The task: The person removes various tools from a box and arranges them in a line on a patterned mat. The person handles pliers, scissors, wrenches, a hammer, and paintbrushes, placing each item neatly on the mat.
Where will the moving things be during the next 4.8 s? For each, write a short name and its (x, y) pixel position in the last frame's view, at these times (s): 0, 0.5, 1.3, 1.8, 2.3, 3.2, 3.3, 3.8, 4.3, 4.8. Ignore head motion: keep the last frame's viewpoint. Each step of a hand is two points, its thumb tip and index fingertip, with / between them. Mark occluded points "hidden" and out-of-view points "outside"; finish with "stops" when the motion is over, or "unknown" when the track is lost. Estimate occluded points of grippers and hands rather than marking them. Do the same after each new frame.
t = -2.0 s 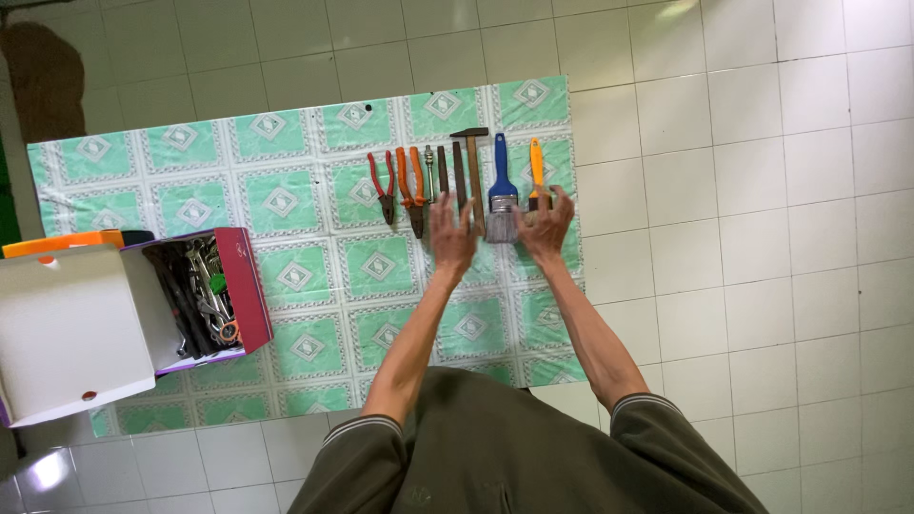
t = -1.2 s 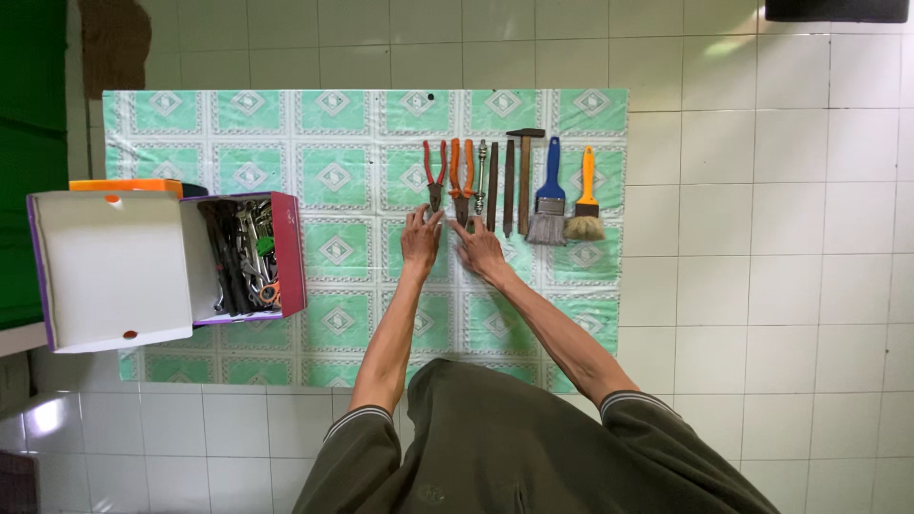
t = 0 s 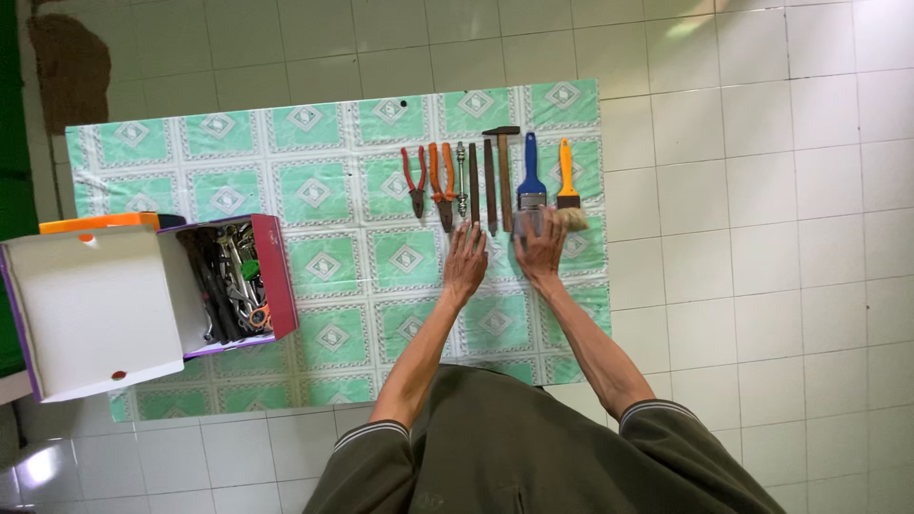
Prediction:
orange-handled scissors: (258, 314) (258, 314) (258, 314) (258, 314) (258, 314) (258, 314) (259, 310) (260, 292) (223, 292) (234, 290)
left hand: (483, 252)/(482, 231) (482, 257)/(479, 233) (476, 258)/(476, 242) (445, 252)/(443, 229) (375, 252)/(362, 229) (246, 290)/(243, 282) (252, 293)/(245, 286) (258, 297)/(256, 287) (209, 300)/(208, 293) (232, 306)/(210, 290)
right hand: (517, 236)/(525, 212) (481, 234)/(477, 219) (470, 225)/(468, 205) (448, 227)/(447, 201) (401, 237)/(400, 209) (260, 278)/(249, 257) (265, 280)/(255, 259) (254, 287)/(249, 265) (260, 292)/(251, 269) (254, 300)/(254, 286)

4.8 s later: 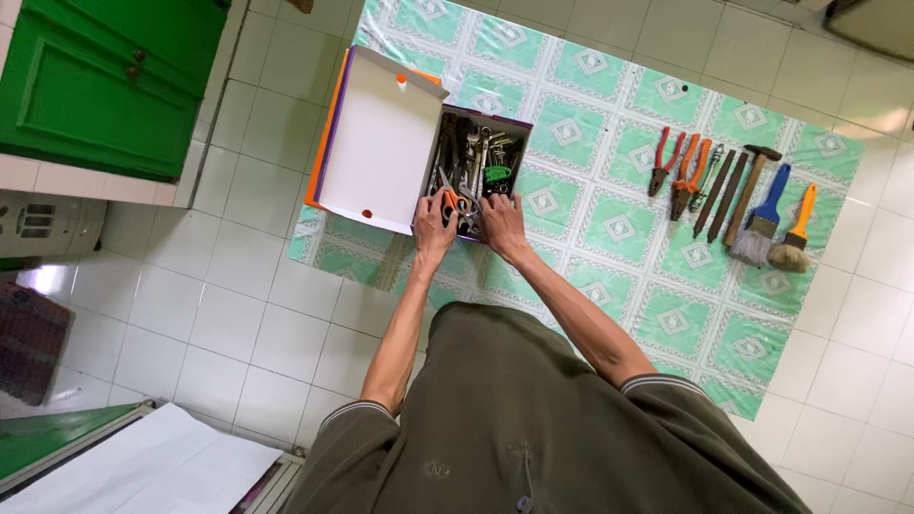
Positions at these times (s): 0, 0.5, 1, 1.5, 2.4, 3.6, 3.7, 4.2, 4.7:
small gray metal pliers: hidden hidden (513, 183) (567, 208) (648, 181) (651, 170) (653, 166) (660, 158) (658, 157)
left hand: (453, 212)/(441, 189) (451, 215)/(446, 194) (501, 189)/(499, 178) (570, 188)/(583, 195) (650, 179)/(654, 179) (649, 174)/(656, 145) (644, 175)/(664, 145) (655, 185)/(670, 162) (655, 184)/(670, 162)
right hand: (476, 217)/(481, 204) (478, 201)/(481, 201) (534, 196)/(530, 189) (603, 225)/(596, 220) (648, 196)/(668, 178) (647, 180)/(661, 175) (647, 182)/(665, 167) (660, 197)/(678, 186) (662, 196)/(677, 188)

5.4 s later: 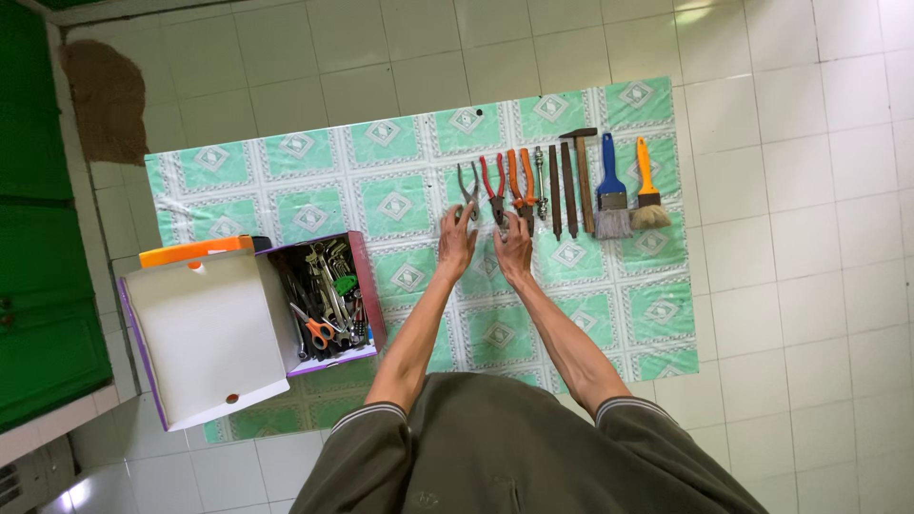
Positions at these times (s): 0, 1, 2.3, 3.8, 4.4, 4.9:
orange-handled scissors: (313, 327) (313, 327) (292, 321) (427, 228) (439, 189) (436, 185)
left hand: (473, 233)/(470, 203) (413, 287)/(398, 258) (286, 343)/(274, 326) (427, 251)/(422, 236) (435, 233)/(428, 209) (426, 208)/(418, 197)
right hand: (495, 230)/(505, 212) (425, 273)/(429, 247) (292, 336)/(287, 321) (434, 268)/(432, 259) (442, 215)/(444, 209) (437, 213)/(438, 208)

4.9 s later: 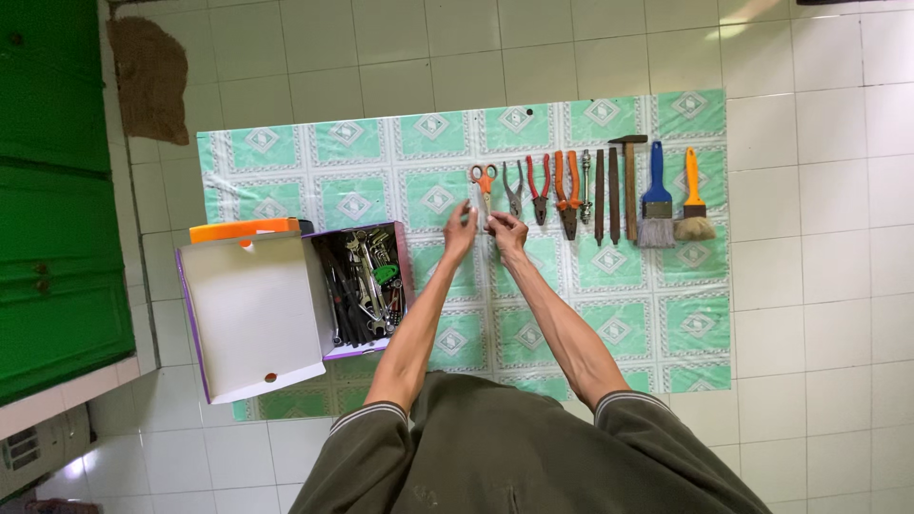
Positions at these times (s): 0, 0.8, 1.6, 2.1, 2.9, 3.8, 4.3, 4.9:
orange-handled scissors: (486, 184) (502, 200) (495, 227) (497, 242) (493, 189) (488, 181) stops
left hand: (477, 206)/(469, 195) (485, 196)/(490, 195) (483, 237)/(485, 227) (491, 234)/(481, 216) (492, 208)/(480, 185) (487, 208)/(482, 180) (490, 212)/(484, 181) (481, 269)/(478, 237)
right hand: (487, 212)/(487, 207) (529, 194)/(511, 202) (501, 241)/(503, 232) (507, 237)/(503, 227) (497, 218)/(497, 207) (489, 211)/(490, 199) (487, 214)/(486, 191) (501, 267)/(514, 235)

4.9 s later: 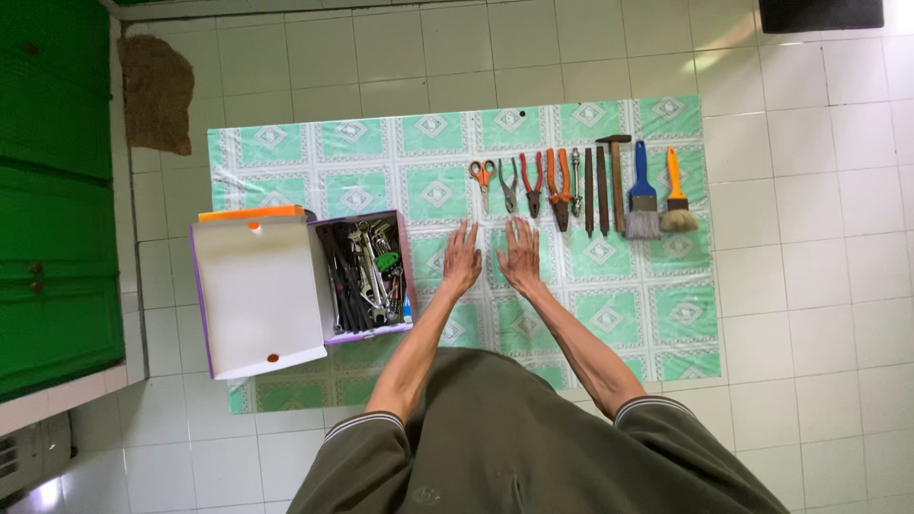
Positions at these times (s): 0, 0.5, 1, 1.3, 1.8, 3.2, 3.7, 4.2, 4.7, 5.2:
long black pincers: hidden hidden hidden hidden hidden (338, 275) (333, 267) (327, 262) (341, 239) (433, 250)
left hand: (478, 252)/(475, 221) (502, 267)/(496, 236) (509, 278)/(502, 249) (488, 279)/(477, 250) (380, 301)/(352, 280) (367, 310)/(344, 290) (360, 298)/(333, 280) (349, 288)/(340, 279) (343, 282)/(344, 265) (418, 279)/(428, 272)
right hand: (498, 250)/(509, 217) (514, 262)/(532, 231) (529, 269)/(552, 239) (510, 269)/(529, 237) (408, 288)/(409, 256) (390, 309)/(386, 290) (344, 290)/(352, 272) (335, 292)/(339, 273) (341, 272)/(350, 241) (445, 257)/(441, 250)

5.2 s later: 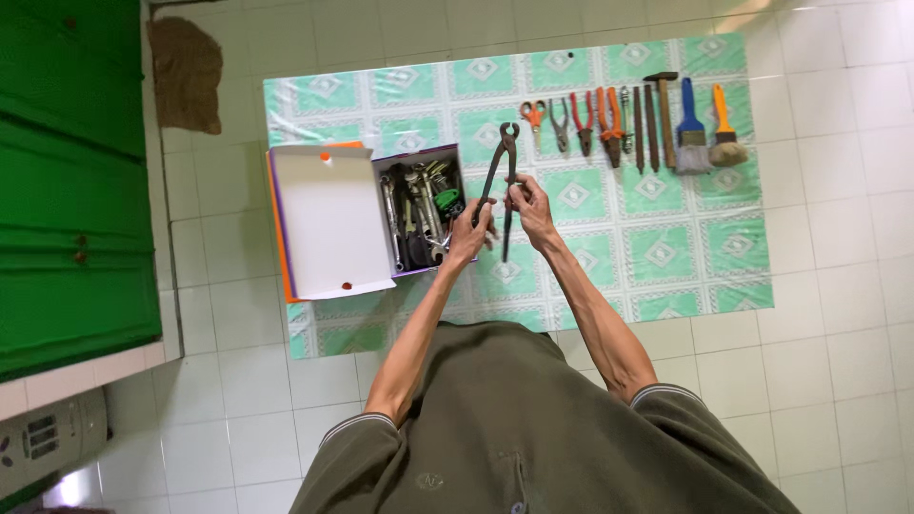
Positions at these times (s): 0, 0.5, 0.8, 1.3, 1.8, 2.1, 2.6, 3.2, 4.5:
long black pincers: (501, 178) (563, 185) (584, 174) (610, 185) (568, 180) (547, 170) (579, 158) (586, 170) (588, 151)
left hand: (489, 205)/(495, 201) (551, 209)/(554, 205) (545, 186)/(546, 189) (583, 186)/(577, 181) (568, 189)/(554, 170) (547, 179)/(528, 159) (581, 174)/(566, 147) (592, 188)/(582, 173) (595, 168)/(578, 150)
right hand: (512, 186)/(507, 181) (570, 190)/(562, 183) (606, 188)/(602, 179) (631, 186)/(625, 179) (590, 189)/(589, 173) (558, 210)/(561, 187) (584, 198)/(583, 183) (593, 213)/(595, 198) (656, 139)/(666, 131)

